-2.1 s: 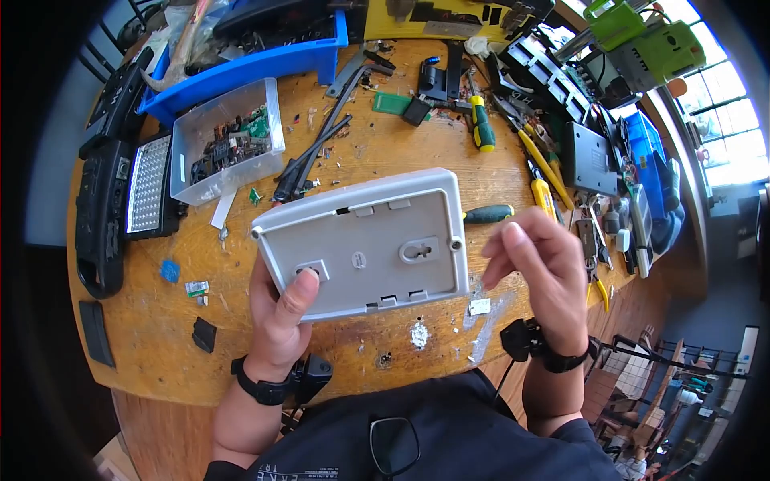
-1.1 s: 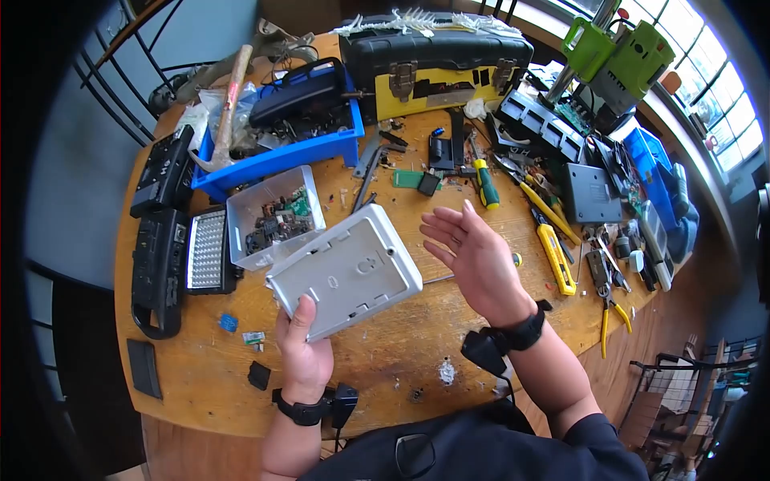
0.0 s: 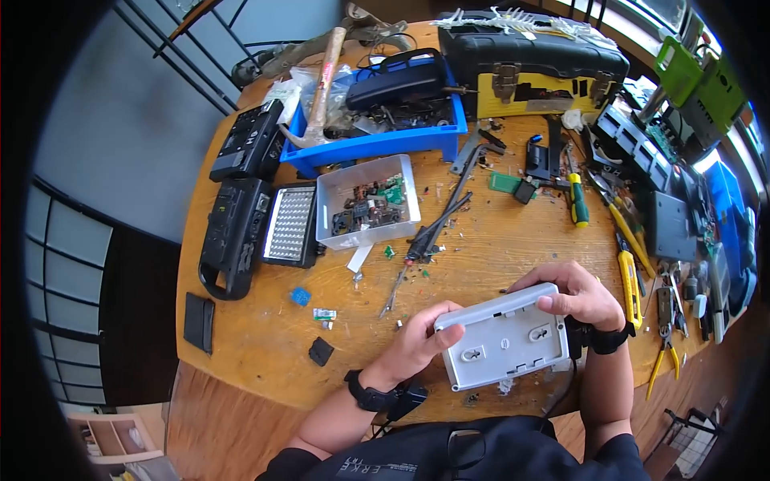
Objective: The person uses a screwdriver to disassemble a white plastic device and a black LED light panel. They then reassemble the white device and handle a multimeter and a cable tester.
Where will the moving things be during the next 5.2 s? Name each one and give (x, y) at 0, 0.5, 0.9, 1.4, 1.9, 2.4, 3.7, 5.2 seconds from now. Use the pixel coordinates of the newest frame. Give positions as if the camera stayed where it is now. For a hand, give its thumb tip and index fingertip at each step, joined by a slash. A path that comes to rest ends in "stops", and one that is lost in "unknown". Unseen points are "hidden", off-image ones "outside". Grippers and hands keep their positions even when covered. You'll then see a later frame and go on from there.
white plastic device: (503, 338) (508, 330) (502, 291) (502, 295) (505, 294) (507, 295) hidden (231, 346)
left hand: (461, 329)/(472, 320) (468, 327)/(476, 305) (479, 338)/(479, 299) (459, 317)/(472, 304) (450, 309)/(465, 297) (454, 312)/(472, 300) unknown
right hand: (536, 305)/(516, 295) (541, 296)/(517, 289) (546, 262)/(527, 261) (542, 264)/(519, 261) (550, 260)/(520, 264) (551, 260)/(522, 265) unknown

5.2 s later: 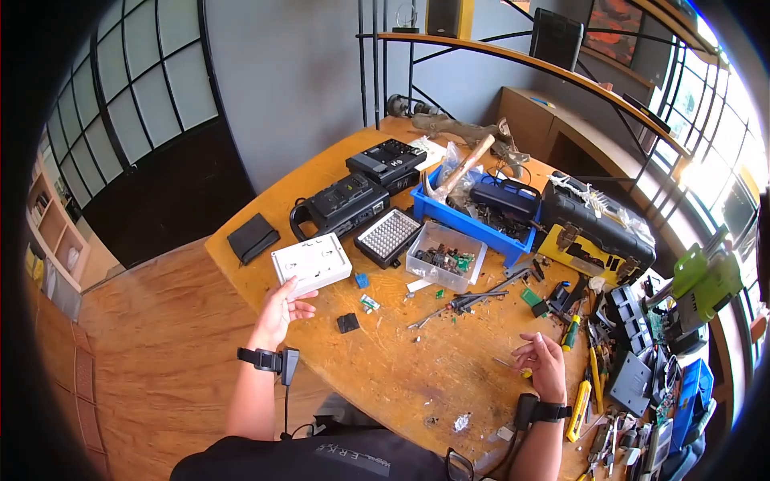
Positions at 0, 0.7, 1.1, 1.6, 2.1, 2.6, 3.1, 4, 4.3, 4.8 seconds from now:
white plastic device: (312, 265) (308, 274) (310, 273) (353, 280) stops
black square swivel stand: (662, 375) (662, 375) (662, 375) (662, 375) (670, 366) (672, 377) (512, 350) (506, 345) (506, 345) (502, 351)
left hand: (292, 277)/(307, 281) (290, 284)/(292, 291) (294, 282)/(290, 284) (342, 243)/(335, 221) (462, 295)/(467, 279) (462, 301)/(470, 294) (463, 320)/(484, 330) (474, 336)/(483, 319) (474, 346)/(481, 319) (478, 367)/(485, 327)
right hand: (538, 336)/(523, 338) (575, 338)/(558, 336) (666, 398)/(658, 397) (660, 391)/(655, 394) (668, 379)/(663, 382) (649, 395)/(644, 393) (530, 370)/(516, 356) (527, 370)/(517, 356) (531, 373)/(520, 355) (533, 368)/(517, 353)

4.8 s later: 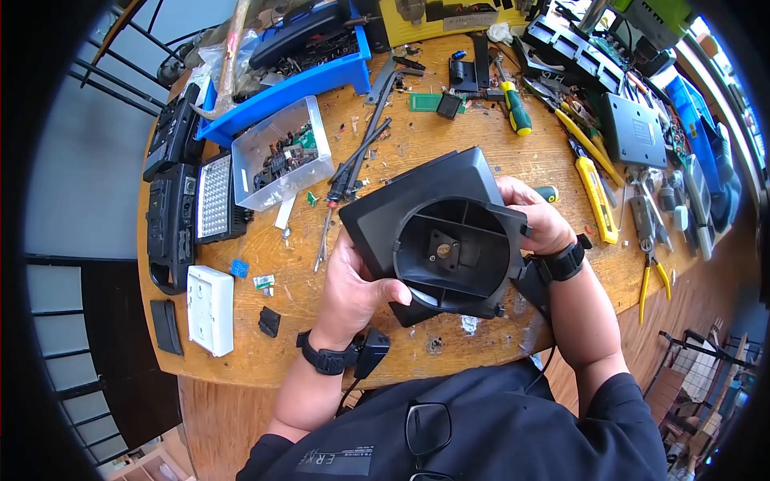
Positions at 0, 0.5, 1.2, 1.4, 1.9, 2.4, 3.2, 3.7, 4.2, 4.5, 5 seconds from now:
black square swivel stand: (431, 237) (388, 184) (421, 229) (419, 231) (432, 225) (427, 233) (425, 235) (425, 235) (424, 237) (424, 239) (415, 232)
left hand: (414, 294)/(384, 207) (366, 244)/(333, 200) (390, 265)/(383, 281) (383, 257)/(335, 199) (377, 282)/(379, 210) (352, 273)/(374, 212) (339, 264)/(363, 210) (339, 265)/(366, 210) (339, 267)/(365, 208) (341, 273)/(366, 209) (339, 255)/(365, 210)
right hand: (505, 216)/(462, 206) (506, 150)/(458, 146) (479, 207)/(452, 127) (482, 211)/(460, 122) (500, 203)/(481, 107) (515, 212)/(486, 118) (523, 220)/(479, 125) (523, 220)/(483, 123) (523, 221)/(480, 129) (522, 226)/(484, 128) (521, 233)/(464, 139)

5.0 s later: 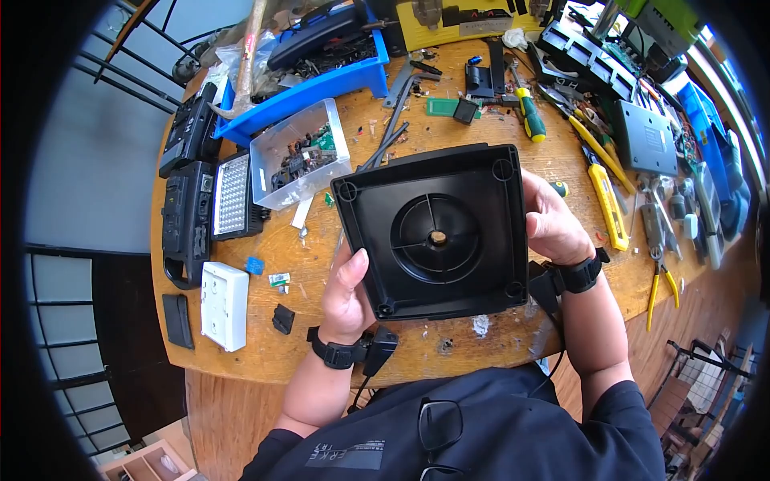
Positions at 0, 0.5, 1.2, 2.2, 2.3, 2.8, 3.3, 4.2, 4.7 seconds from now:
black square swivel stand: (432, 234) (458, 262) (361, 239) (374, 268) (378, 269) (385, 265) (405, 275) (381, 247) (384, 251)
left hand: (357, 256)/(383, 212) (388, 236)/(405, 201) (386, 244)/(421, 243) (389, 262)/(431, 226) (384, 261)/(432, 228) (356, 270)/(394, 236) (375, 266)/(423, 255) (413, 315)/(443, 268) (387, 247)/(449, 268)
right hand: (533, 239)/(480, 145) (516, 260)/(511, 243) (489, 239)/(447, 187) (476, 287)/(461, 282) (476, 296)/(465, 292) (469, 293)/(477, 296) (481, 272)/(481, 267) (460, 276)/(473, 285) (460, 282)/(476, 286)

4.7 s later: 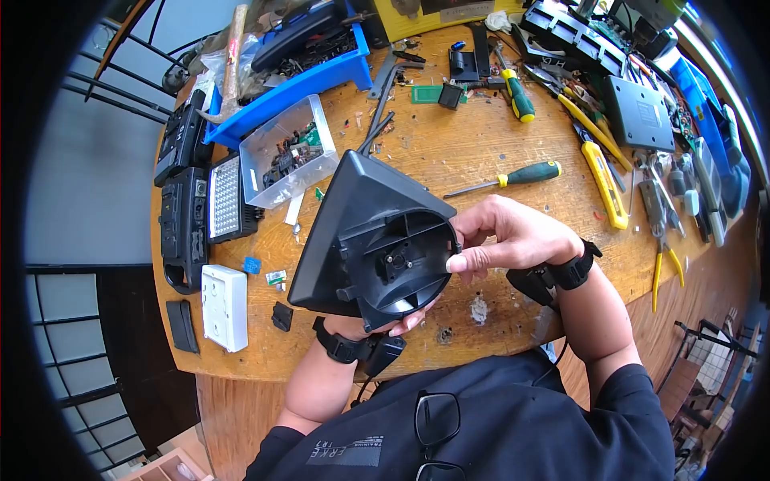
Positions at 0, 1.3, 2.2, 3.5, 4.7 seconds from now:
black square swivel stand: (371, 240) (362, 246) (397, 267) (433, 282) (440, 280)
left hand: (374, 236)/(440, 255) (401, 256)/(404, 198) (425, 251)/(424, 204) (413, 235)/(418, 206) (407, 229)/(413, 196)
right hand: (449, 268)/(468, 271) (439, 256)/(460, 271) (439, 259)/(450, 268) (451, 269)/(445, 268) (455, 262)/(448, 259)

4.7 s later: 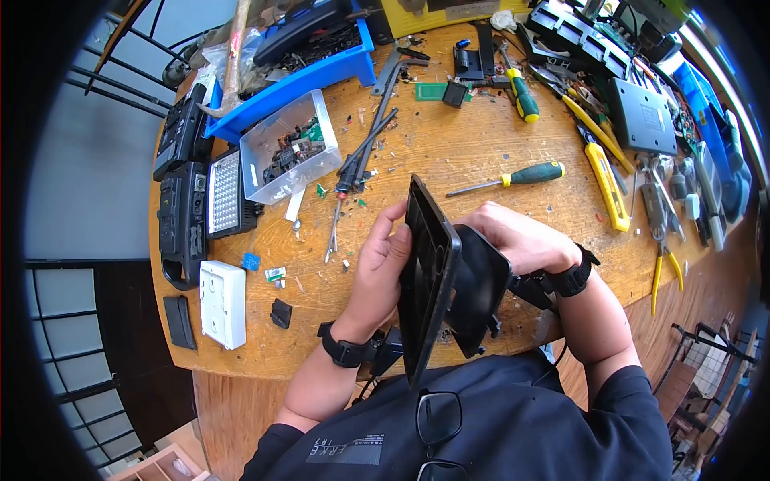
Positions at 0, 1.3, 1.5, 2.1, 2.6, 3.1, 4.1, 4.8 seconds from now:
black square swivel stand: (443, 279) (382, 272) (374, 274) (385, 267) (380, 251) (363, 239) (385, 241) (350, 239)
left hand: (411, 228)/(417, 194) (412, 244)/(404, 191) (401, 250)/(418, 208) (381, 243)/(453, 236) (358, 238)/(446, 234) (375, 241)/(444, 217) (404, 268)/(421, 240) (380, 247)/(434, 208)
right hand: (458, 262)/(451, 258) (445, 275)/(454, 270) (452, 292)/(458, 284) (447, 292)/(460, 296) (446, 276)/(464, 277) (445, 265)/(462, 259) (429, 268)/(425, 233) (458, 227)/(462, 184)

